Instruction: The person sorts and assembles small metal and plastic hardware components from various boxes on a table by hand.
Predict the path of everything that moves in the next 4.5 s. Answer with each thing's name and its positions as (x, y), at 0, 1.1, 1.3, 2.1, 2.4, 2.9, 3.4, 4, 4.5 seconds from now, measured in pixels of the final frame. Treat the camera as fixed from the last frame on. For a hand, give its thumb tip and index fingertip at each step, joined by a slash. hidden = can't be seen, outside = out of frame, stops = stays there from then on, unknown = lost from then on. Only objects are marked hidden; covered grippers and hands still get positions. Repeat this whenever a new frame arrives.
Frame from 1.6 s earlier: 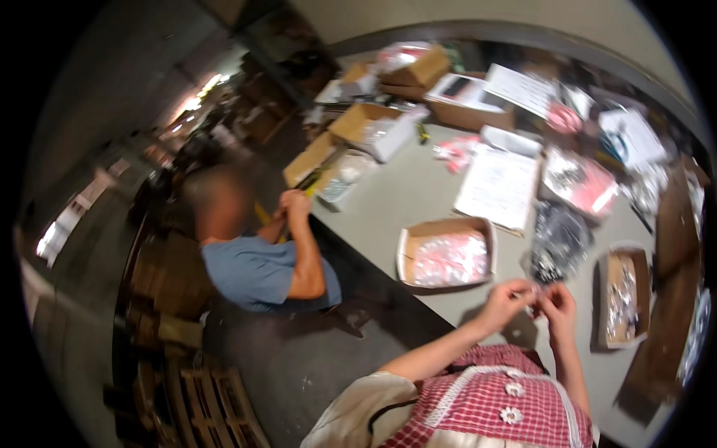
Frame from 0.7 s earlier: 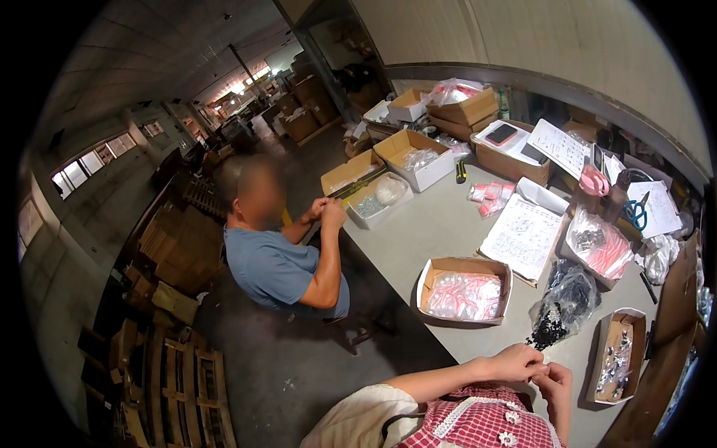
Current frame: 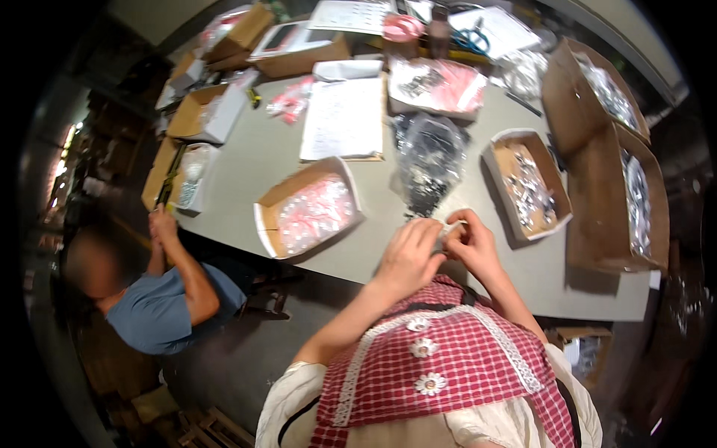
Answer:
small clear zip bag: (445, 233) (410, 244) (414, 246) (441, 245) (449, 247) (456, 247) (446, 244) (451, 247) (455, 251)
left hand: (440, 254)/(441, 228) (421, 249)/(412, 234) (423, 251)/(414, 234) (452, 252)/(447, 236) (457, 255)/(452, 237) (459, 258)/(458, 238) (455, 252)/(452, 237) (457, 258)/(455, 239) (445, 242)/(447, 244)
right hand: (447, 241)/(450, 225) (443, 237)/(442, 229) (472, 237)/(465, 227) (493, 236)/(494, 229) (491, 245)/(492, 235) (473, 252)/(474, 240) (464, 235)/(474, 231) (467, 248)/(465, 237) (465, 248)/(467, 238)

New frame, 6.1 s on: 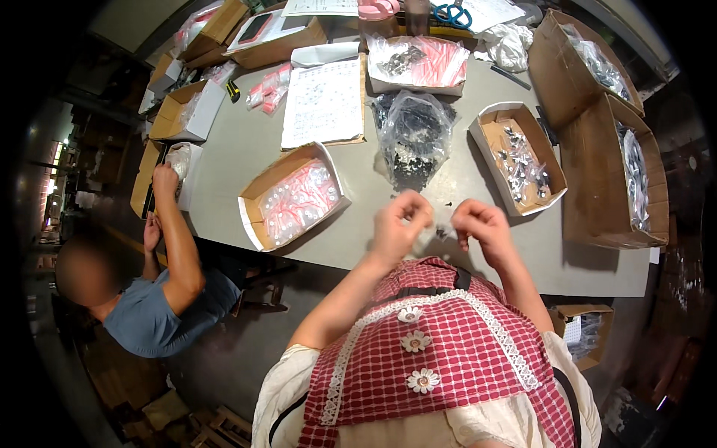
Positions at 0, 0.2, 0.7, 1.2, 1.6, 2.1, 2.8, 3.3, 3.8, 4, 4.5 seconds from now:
small clear zip bag: (445, 230) (522, 180) hidden hidden hidden hidden hidden hidden hidden hidden hidden
small clear zip bag: hidden hidden (332, 186) (416, 223) (407, 215) (431, 237) (418, 222) (379, 220) (386, 222) (394, 220) (398, 217)
left hand: (419, 207)/(418, 208) (315, 165)/(307, 166) (325, 175)/(330, 174) (416, 215)/(415, 211) (418, 218)/(414, 209) (429, 241)/(424, 244) (421, 230)/(418, 216) (390, 221)/(382, 209) (394, 223)/(388, 212) (401, 226)/(395, 212) (404, 223)/(398, 209)
right hand: (465, 213)/(464, 220) (512, 186)/(505, 184) (435, 202)/(432, 190) (425, 219)/(423, 219) (429, 235)/(437, 238) (436, 240)/(441, 242) (447, 210)/(448, 202) (439, 205)/(440, 198) (432, 209)/(432, 204) (439, 208)/(440, 204) (440, 201)/(438, 192)

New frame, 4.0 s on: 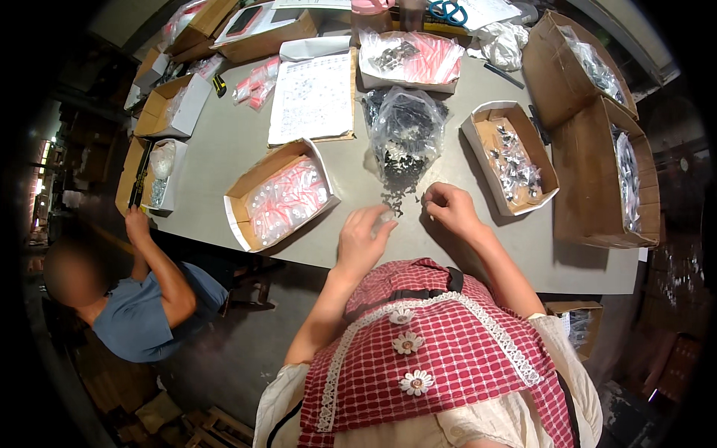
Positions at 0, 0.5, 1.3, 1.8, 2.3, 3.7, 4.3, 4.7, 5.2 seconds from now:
small clear zip bag: (384, 220) (388, 216) (415, 222) (405, 221) (376, 239) (408, 229) (432, 226) (432, 215) (436, 217)
left hand: (391, 225)/(385, 211) (394, 222)/(389, 208) (419, 232)/(417, 214) (410, 229)/(408, 211) (383, 244)/(379, 228) (415, 230)/(408, 209) (437, 234)/(434, 216) (425, 223)/(424, 218) (426, 229)/(427, 225)
right hand: (430, 206)/(430, 203) (430, 199)/(428, 190) (435, 216)/(431, 211) (437, 225)/(430, 210) (417, 261)/(415, 246) (434, 233)/(434, 223) (453, 214)/(453, 208) (442, 222)/(446, 210) (450, 219)/(453, 210)

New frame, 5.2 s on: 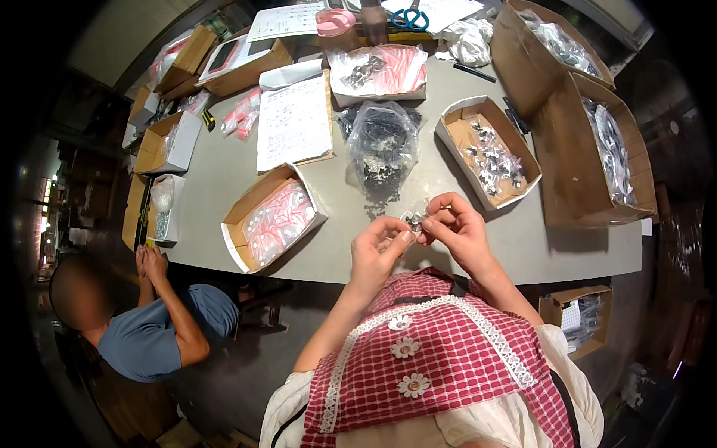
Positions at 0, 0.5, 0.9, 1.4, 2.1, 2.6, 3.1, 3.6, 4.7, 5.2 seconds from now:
small clear zip bag: (413, 221) (412, 224) (416, 227) (409, 239) (401, 235) hidden hidden hidden hidden hidden
small clear zip bag: hidden hidden hidden hidden hidden hidden (319, 202) (370, 220) (404, 239) (400, 228)
left hand: (405, 233)/(406, 229) (401, 235)/(403, 230) (398, 232)/(405, 230) (404, 232)/(402, 236) (391, 228)/(386, 230) (310, 200)/(302, 200) (302, 196)/(309, 197) (366, 218)/(363, 209) (399, 239)/(397, 244) (400, 243)/(387, 225)
right hand: (427, 221)/(429, 212) (423, 228)/(423, 220) (427, 225)/(425, 215) (415, 240)/(413, 234) (418, 233)/(418, 234) (456, 194)/(457, 189) (374, 214)/(371, 179) (380, 223)/(378, 218) (409, 241)/(421, 246) (412, 226)/(412, 214)

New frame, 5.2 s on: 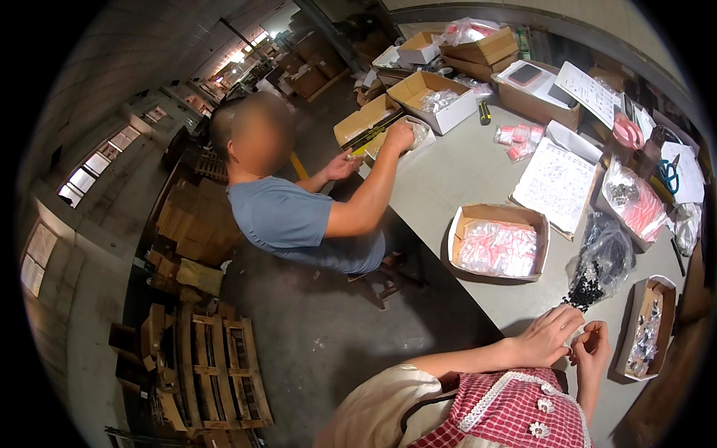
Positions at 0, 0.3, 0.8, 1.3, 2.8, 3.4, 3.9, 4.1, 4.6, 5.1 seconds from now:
small clear zip bag: (576, 335) (575, 322) (554, 297) (531, 299) (540, 314) (535, 309) (538, 312) (540, 310) (547, 314) (548, 309)
left hand: (569, 345)/(577, 327) (555, 344)/(569, 322) (542, 318)/(552, 305) (531, 305)/(535, 297) (538, 321)/(552, 305) (537, 317)/(547, 301) (537, 318)/(549, 303) (535, 318)/(549, 303) (539, 314)/(545, 303) (541, 311)/(548, 300)
right hand: (579, 340)/(587, 332) (567, 333)/(575, 319) (552, 309)/(563, 299) (557, 272)/(560, 261) (550, 320)/(554, 309) (559, 324)/(570, 322) (554, 323)/(561, 317) (548, 317)/(551, 313) (558, 311)/(556, 313) (555, 311)/(554, 310)

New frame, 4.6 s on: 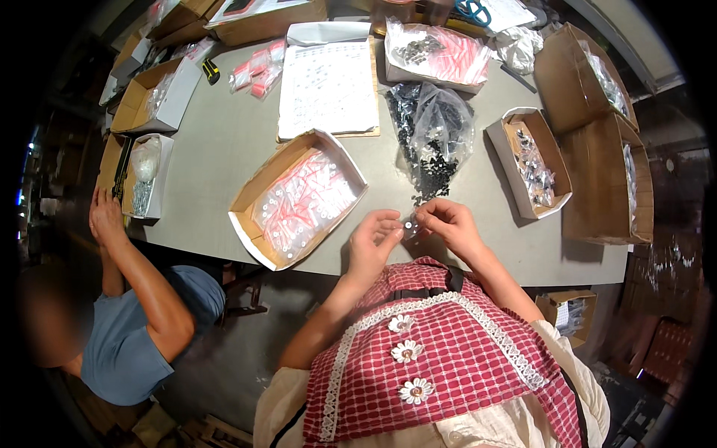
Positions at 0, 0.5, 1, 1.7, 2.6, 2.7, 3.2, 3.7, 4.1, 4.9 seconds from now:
small clear zip bag: (409, 226) (406, 223) (407, 223) (405, 222) (413, 220) (411, 222) (413, 222) (490, 180) hidden hidden
left hand: (401, 233)/(397, 217) (401, 230)/(399, 213) (398, 224)/(405, 217) (396, 229)/(393, 209) (405, 222)/(401, 220) (404, 222)/(400, 220) (408, 229)/(401, 228) (319, 194)/(314, 187) (320, 191)/(304, 185) (357, 190)/(364, 178)
right hand: (419, 216)/(418, 217) (416, 221)/(414, 219) (420, 225)/(417, 220) (419, 224)/(416, 216) (422, 226)/(423, 216) (420, 226)/(421, 217) (419, 228)/(424, 229) (494, 188)/(488, 190) (447, 210)/(443, 203) (376, 220)/(371, 213)

